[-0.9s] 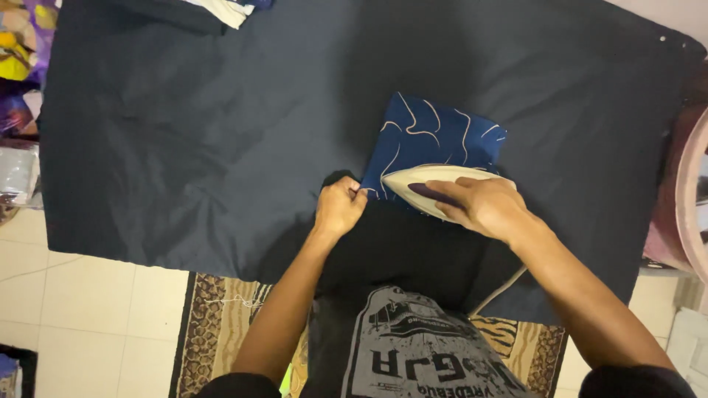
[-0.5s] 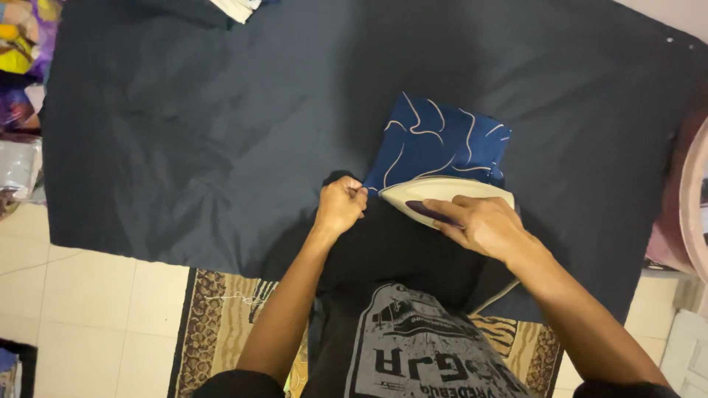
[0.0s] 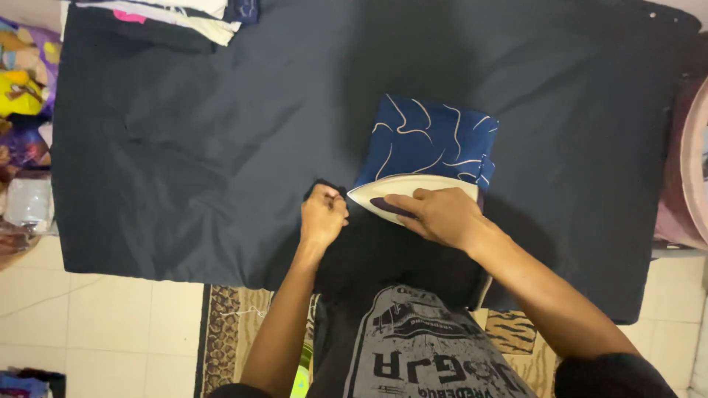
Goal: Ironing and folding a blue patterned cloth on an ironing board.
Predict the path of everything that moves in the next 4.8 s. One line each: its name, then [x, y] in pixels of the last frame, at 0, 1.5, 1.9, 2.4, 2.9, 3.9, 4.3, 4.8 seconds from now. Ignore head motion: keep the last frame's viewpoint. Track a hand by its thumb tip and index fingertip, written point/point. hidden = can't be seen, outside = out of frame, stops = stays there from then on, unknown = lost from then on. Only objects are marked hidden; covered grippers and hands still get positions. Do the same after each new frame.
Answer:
cream clothes iron with purple handle: [417, 201] [442, 181] [452, 230] [574, 141] [634, 189] hidden hidden hidden
folded blue patterned cloth: [426, 154] [426, 154] [426, 154] [426, 154] [426, 154] [369, 200] [327, 240] [314, 239]
left hand: [339, 200]/[339, 198] [354, 188]/[346, 181] [373, 181]/[365, 172] [356, 180]/[345, 170] [329, 165]/[316, 158] [314, 205]/[304, 183] [241, 216]/[232, 202] [280, 242]/[275, 244]
right hand: [402, 217]/[389, 199] [446, 175]/[455, 148] [446, 219]/[442, 195] [589, 151]/[602, 144] [619, 206]/[642, 193] [416, 218]/[407, 206] [370, 192]/[374, 192] unknown

